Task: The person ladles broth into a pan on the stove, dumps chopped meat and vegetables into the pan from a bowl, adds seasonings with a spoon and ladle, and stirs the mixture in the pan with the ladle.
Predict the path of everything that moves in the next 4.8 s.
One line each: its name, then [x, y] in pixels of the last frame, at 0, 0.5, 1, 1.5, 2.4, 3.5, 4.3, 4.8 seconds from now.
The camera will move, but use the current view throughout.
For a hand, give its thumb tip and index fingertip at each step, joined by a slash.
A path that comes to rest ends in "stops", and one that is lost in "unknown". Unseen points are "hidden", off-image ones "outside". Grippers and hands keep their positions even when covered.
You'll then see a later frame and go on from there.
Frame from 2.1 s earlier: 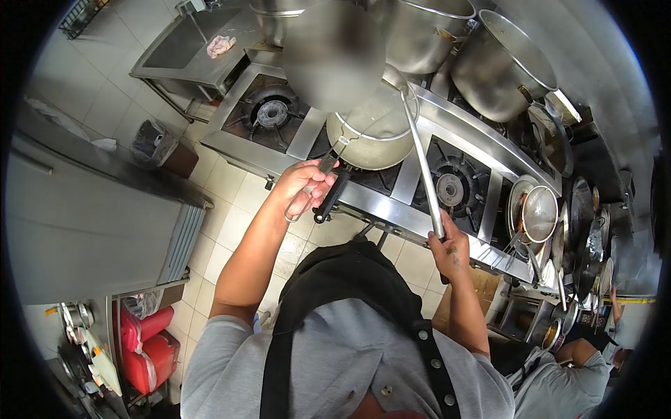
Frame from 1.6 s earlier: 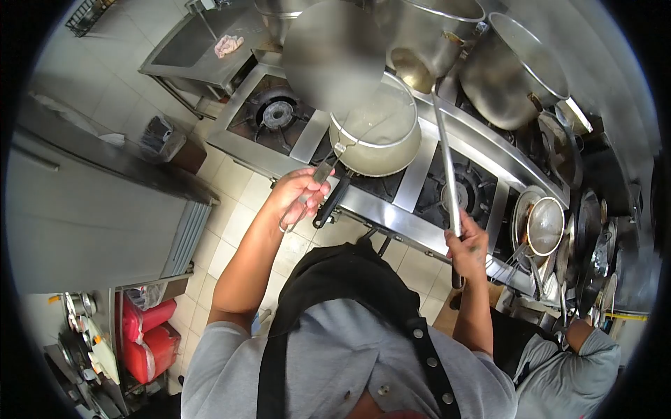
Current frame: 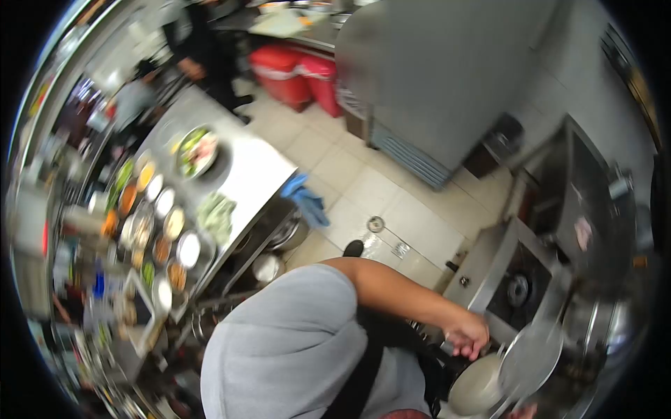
round mesh strainer: [530, 358] [545, 183] [548, 143] [507, 133] [550, 140] [575, 95] [573, 91] hidden
left hand: [478, 343]/[479, 345] [503, 198]/[508, 204] [533, 123]/[538, 119] [533, 122]/[534, 120] [538, 124]/[545, 118] [597, 46]/[596, 51] [594, 56]/[588, 50] [509, 170]/[504, 170]
right hand: [526, 394]/[524, 393] [508, 196]/[500, 191] [522, 153]/[525, 155] [495, 136]/[494, 137] [539, 154]/[538, 154] [593, 213]/[586, 213] [576, 191]/[573, 196] [537, 188]/[533, 189]

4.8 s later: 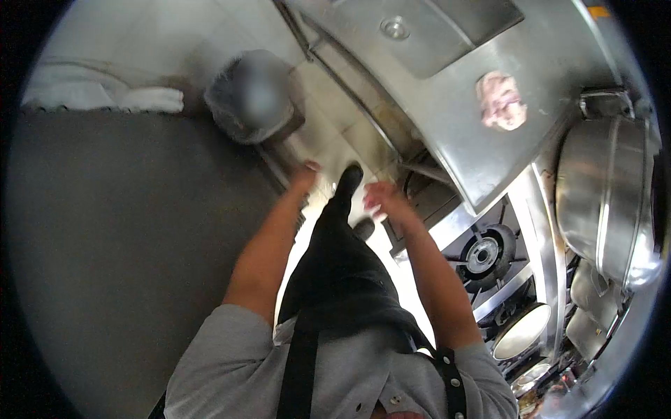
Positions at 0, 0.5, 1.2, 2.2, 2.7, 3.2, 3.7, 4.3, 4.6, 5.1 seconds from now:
wide steel mixing bowl: hidden hidden hidden [335, 188] outside outside outside stops
left hand: [315, 171]/[311, 170] [344, 226]/[337, 217] [346, 210]/[342, 205] [296, 181]/[286, 172] outside outside/[376, 2] outside outside [526, 14]/outside [463, 365]/[463, 358]
right hand: [372, 190]/[369, 188] [454, 124]/[445, 125] [451, 109]/[449, 113] [394, 205]/[399, 213] [510, 178]/[499, 175] [514, 187]/[511, 189] [519, 164]/[517, 168] [514, 235]/[514, 234] [496, 327]/[496, 321] [458, 386]/[458, 385]

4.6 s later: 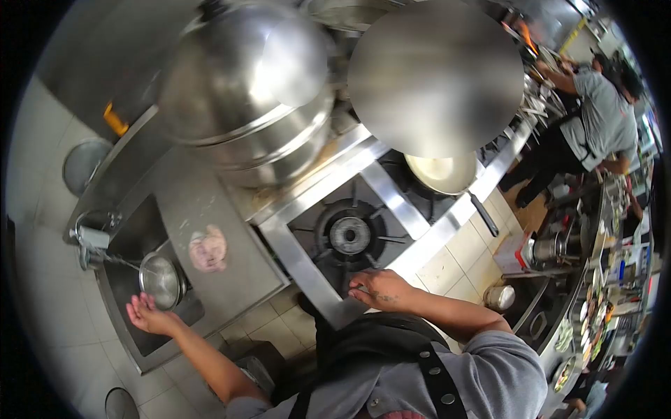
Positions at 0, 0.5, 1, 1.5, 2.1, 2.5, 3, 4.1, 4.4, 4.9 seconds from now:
long metal ladle: hidden [449, 9] [449, 9] outside [540, 125] [516, 181] [536, 198] [603, 121] [564, 41] [505, 35]
left hand: [137, 303]/[132, 300] [459, 255]/[454, 251] [481, 234]/[477, 236] [442, 222]/[435, 222] [490, 221]/[487, 224] [487, 222]/[484, 230] [473, 235]/[472, 239] [404, 285]/[404, 286] [412, 283]/[413, 282] [453, 256]/[450, 258]
right hand: [355, 293]/[357, 284] [502, 231]/[506, 225] [509, 107]/[511, 97] [425, 18]/[429, 13] [539, 169]/[532, 159] [524, 211]/[520, 206] [536, 208]/[530, 211] [606, 100]/[593, 106] [570, 24]/[554, 24] [495, 60]/[494, 56]

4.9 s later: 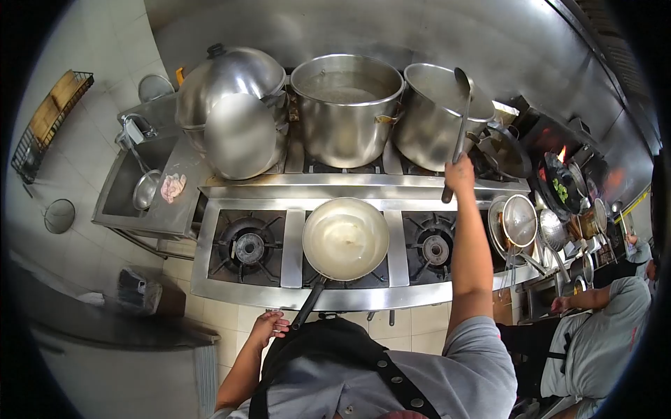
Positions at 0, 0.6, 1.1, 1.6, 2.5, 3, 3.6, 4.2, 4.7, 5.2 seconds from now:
long metal ladle: [462, 128] [372, 69] [321, 77] hidden hidden hidden [345, 88] stops
steel mixing bowl: hidden hidden hidden hidden hidden outside [231, 304] [342, 242] [351, 232] [357, 212]
chopped meat and vegetables: hidden hidden hidden hidden hidden outside [274, 295] [333, 239] [334, 240] [339, 249]
left hand: [280, 314]/[282, 316] [303, 315]/[309, 314] [252, 303]/[262, 301] [289, 344]/[295, 337] [311, 399]/[311, 394] outside [269, 266]/[275, 265] [317, 224]/[318, 222] [323, 220]/[321, 220] [329, 215]/[328, 213]
right hand: [450, 162]/[457, 158] [379, 113]/[386, 101] [327, 112]/[338, 100] [344, 401]/[353, 403] outside outside [322, 316]/[332, 315] [316, 223]/[332, 209] [321, 232]/[324, 215] [329, 250]/[330, 242]

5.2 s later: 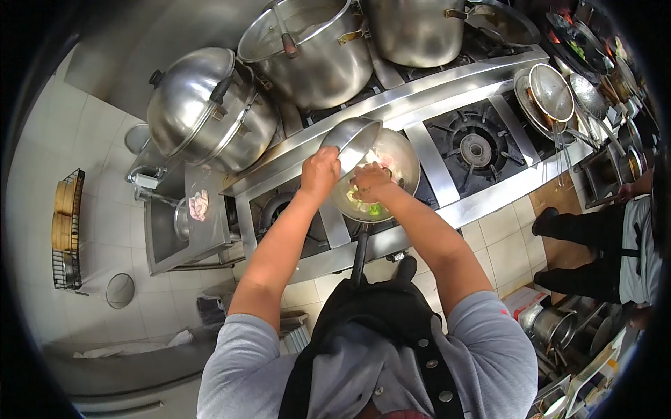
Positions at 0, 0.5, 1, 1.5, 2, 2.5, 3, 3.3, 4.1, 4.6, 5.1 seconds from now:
steel mixing bowl: [349, 147] [306, 174] [272, 203] [310, 408] [248, 318] [255, 321] outside outside outside outside outside
left hand: [335, 161]/[332, 159] [301, 173]/[294, 178] [293, 186]/[290, 182] [372, 289]/[369, 287] [293, 264]/[292, 259] [268, 267]/[267, 252] outside outside outside stops
right hand: [358, 195]/[356, 185] [380, 184]/[377, 177] [347, 260]/[353, 253] [371, 340]/[376, 337] [313, 282]/[319, 282] [331, 283]/[353, 269] outside outside outside outside outside

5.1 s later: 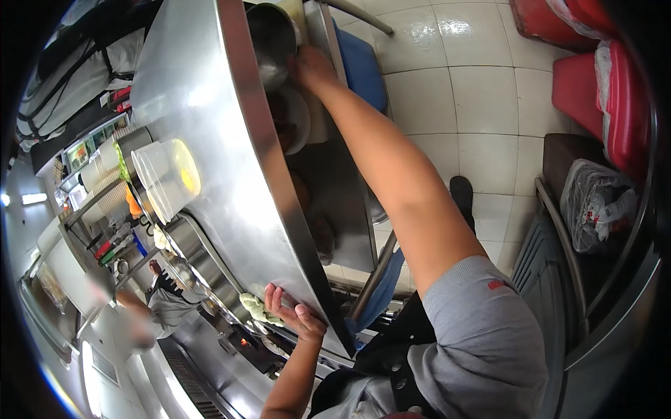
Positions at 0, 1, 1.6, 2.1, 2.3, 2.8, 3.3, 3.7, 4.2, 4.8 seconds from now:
white bowl of brown food: [287, 120] [339, 185] hidden hidden hidden hidden hidden hidden hidden hidden
left hand: [300, 308]/[279, 290] [295, 310]/[275, 294] [281, 331]/[263, 323] outside outside [361, 408]/[363, 403] [364, 387]/[368, 382] [381, 390]/[383, 386] [410, 390]/[411, 386] [409, 392]/[412, 388]
right hand: [288, 58]/[297, 60] [356, 181]/[356, 169] [377, 206]/[388, 183] [419, 279]/[421, 268] [385, 333]/[379, 324] [363, 374]/[359, 367] [336, 412]/[336, 410] outside outside outside

